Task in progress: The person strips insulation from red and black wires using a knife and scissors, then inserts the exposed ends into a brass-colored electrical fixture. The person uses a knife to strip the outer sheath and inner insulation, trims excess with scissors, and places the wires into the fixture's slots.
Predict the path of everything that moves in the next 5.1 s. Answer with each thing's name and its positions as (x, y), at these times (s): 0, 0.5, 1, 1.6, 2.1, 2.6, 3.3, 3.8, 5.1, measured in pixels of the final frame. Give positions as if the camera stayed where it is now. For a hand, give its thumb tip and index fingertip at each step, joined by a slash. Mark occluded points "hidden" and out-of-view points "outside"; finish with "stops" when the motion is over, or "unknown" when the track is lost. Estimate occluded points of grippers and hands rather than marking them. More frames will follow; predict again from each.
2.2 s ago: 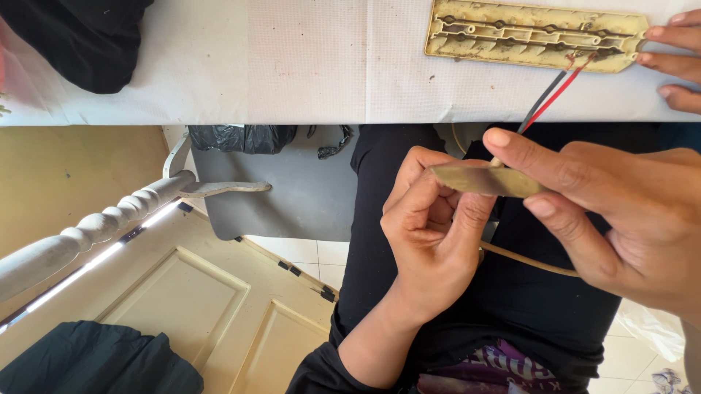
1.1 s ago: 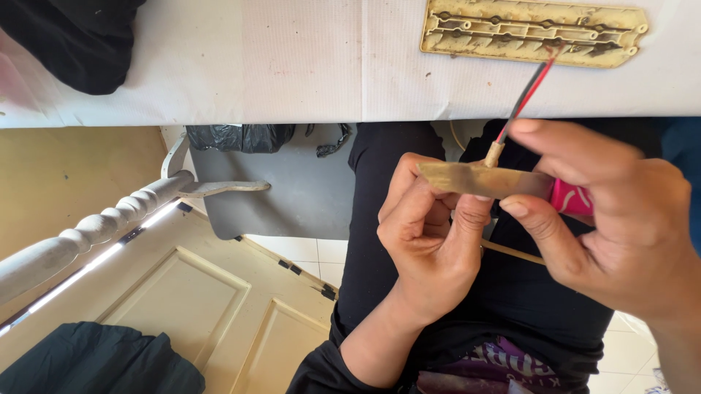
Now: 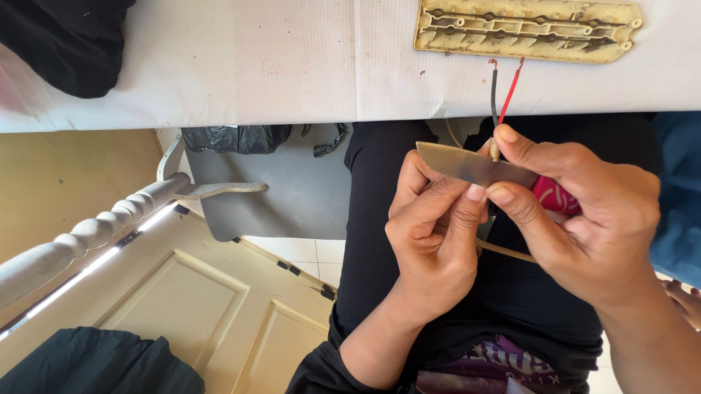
knife with pink handle: (507, 175) (501, 168) (517, 145) (521, 160) (513, 156) (535, 138) (534, 172) (508, 168) (506, 157)
beige cable with red and black wires: (495, 150) (501, 148) (501, 148) (501, 131) (506, 132) (537, 176) (486, 126) (492, 138) (509, 136)
left hand: (480, 184)/(488, 212) (484, 186)/(495, 201) (491, 175)/(494, 139) (489, 173)/(502, 179) (499, 180)/(508, 176) (519, 194)/(523, 154) (474, 160)/(479, 130) (482, 164)/(486, 132) (492, 169)/(503, 145)
right hand: (494, 187)/(511, 139) (496, 180)/(516, 136) (536, 145)/(512, 146) (507, 170)/(521, 109) (509, 167)/(522, 128) (554, 152)/(562, 125) (532, 181)/(542, 128) (497, 178)/(509, 128) (503, 167)/(527, 130)

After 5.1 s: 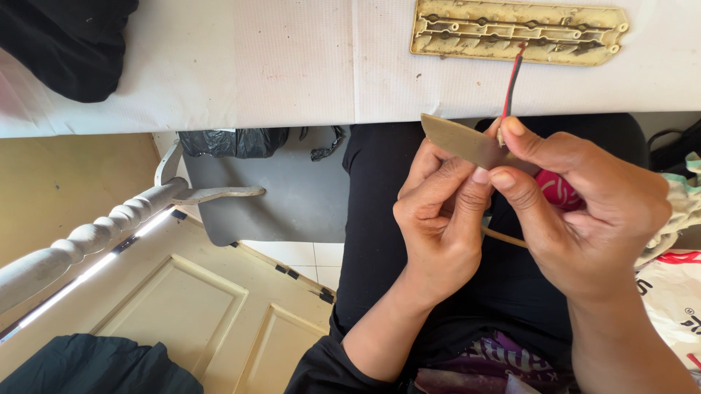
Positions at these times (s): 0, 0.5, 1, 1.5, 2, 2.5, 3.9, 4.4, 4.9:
knife with pink handle: (499, 156) (503, 149) (531, 133) (520, 133) (508, 128) (508, 123) (524, 141) (514, 135) (636, 47)
beige cable with red and black wires: (502, 136) (517, 117) (511, 112) (509, 104) (516, 96) (524, 98) (522, 118) (527, 115) (528, 152)
left hand: (486, 168)/(496, 145) (493, 170)/(506, 149) (493, 155)/(501, 136) (493, 151)/(504, 151) (500, 156)/(510, 144) (508, 156)/(518, 137) (495, 159)/(505, 165) (502, 164)/(510, 155) (502, 166)/(522, 132)
right hand: (496, 167)/(519, 131) (514, 149)/(530, 134) (517, 147)/(543, 90) (500, 146)/(523, 98) (501, 141)/(531, 107) (505, 127)/(535, 116) (502, 150)/(534, 115) (505, 145)/(538, 121) (647, 102)/(639, 73)

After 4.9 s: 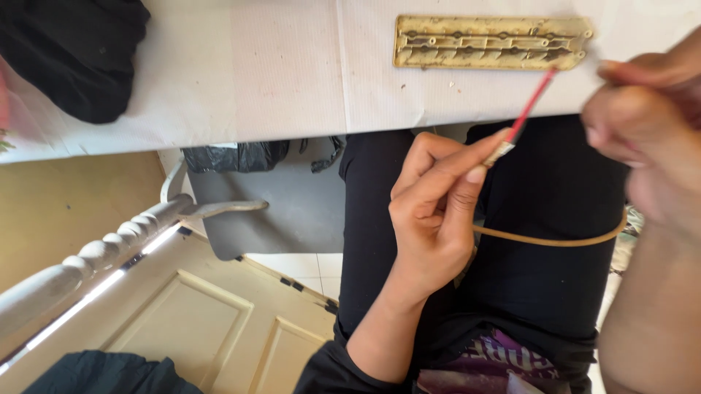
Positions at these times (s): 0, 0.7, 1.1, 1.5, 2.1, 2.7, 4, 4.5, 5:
knife with pink handle: (595, 53) (602, 69) (601, 70) (588, 81) (572, 75) (579, 77) hidden hidden hidden
beige cable with red and black wires: (499, 151) (483, 115) (486, 117) (484, 119) (488, 119) (482, 117) (499, 127) (481, 94) (485, 96)
left hand: (478, 165)/(493, 133) (477, 136)/(473, 118) (473, 136)/(474, 125) (472, 136)/(474, 125) (480, 138)/(482, 125) (473, 135)/(481, 123) (495, 156)/(499, 128) (498, 107)/(474, 91) (484, 115)/(466, 102)
right hand: (608, 101)/(602, 75) (494, 100)/(508, 98) (498, 100)/(510, 101) (496, 99)/(505, 106) (500, 101)/(502, 112) (486, 120)/(508, 116) unknown

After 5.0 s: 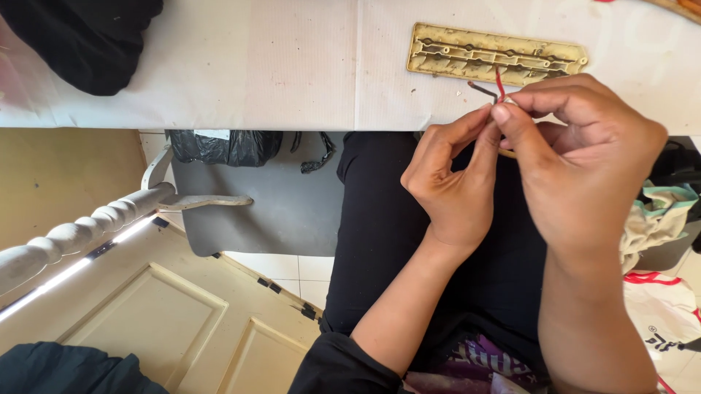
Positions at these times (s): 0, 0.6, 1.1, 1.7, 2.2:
beige cable with red and black wires: (498, 106) (508, 118) (532, 149) (502, 129) (498, 102)
left hand: (495, 123)/(480, 110) (509, 129)/(500, 119) (526, 169)/(524, 148) (505, 142)/(503, 121) (499, 116)/(495, 107)
right hand: (500, 97)/(511, 98) (518, 106)/(513, 103) (550, 140)/(536, 138) (518, 142)/(529, 102) outside

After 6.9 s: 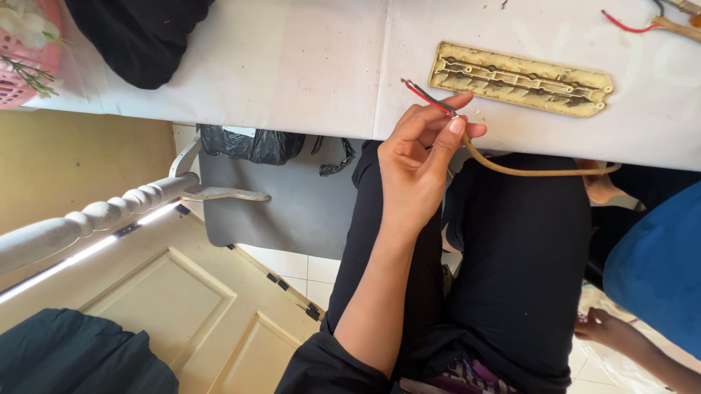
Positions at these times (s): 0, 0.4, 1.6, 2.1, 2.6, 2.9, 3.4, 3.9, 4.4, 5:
beige cable with red and black wires: (462, 131) (499, 126) (698, 123) (609, 89) (550, 88) (546, 87) (547, 87) (555, 88) (548, 87) (567, 92)
yellowed power strip housing: (520, 80) (520, 80) (520, 80) (486, 75) (469, 77) stops
left hand: (461, 123)/(467, 117) (494, 127)/(481, 117) (537, 141)/(525, 74) (408, 71)/(464, 37) (476, 97)/(505, 51) (497, 77)/(494, 81) (470, 87)/(498, 93) (503, 79)/(510, 71) (487, 84)/(523, 63) (475, 94)/(515, 73)

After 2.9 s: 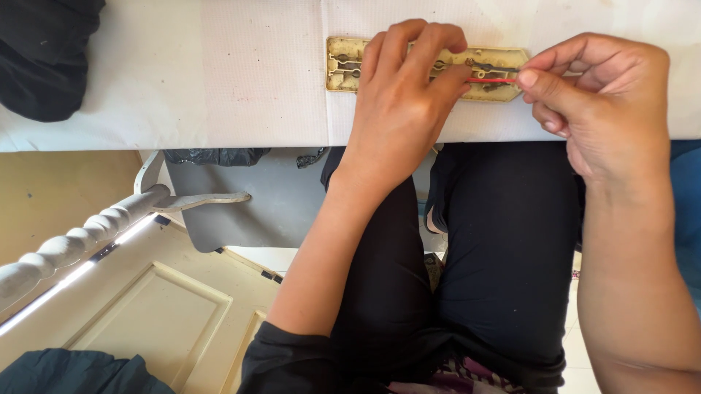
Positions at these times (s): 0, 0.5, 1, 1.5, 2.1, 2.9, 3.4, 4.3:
beige cable with red and black wires: (519, 77) (520, 75) (530, 75) (523, 73) (544, 77) (555, 83) (551, 91) (555, 92)
left hand: (460, 71)/(457, 77) (430, 85)/(463, 91) (468, 72)/(474, 63) (452, 75)/(490, 50) (439, 88)/(482, 61) (464, 85)/(474, 53) (461, 91)/(461, 63) (482, 94)/(477, 94)
right hand: (516, 72)/(530, 70) (516, 63)/(531, 65) (525, 61)/(542, 61) (516, 59)/(534, 59) (559, 85)/(592, 61) (518, 81)/(517, 69) (494, 83)/(515, 81) (481, 98)/(503, 94)

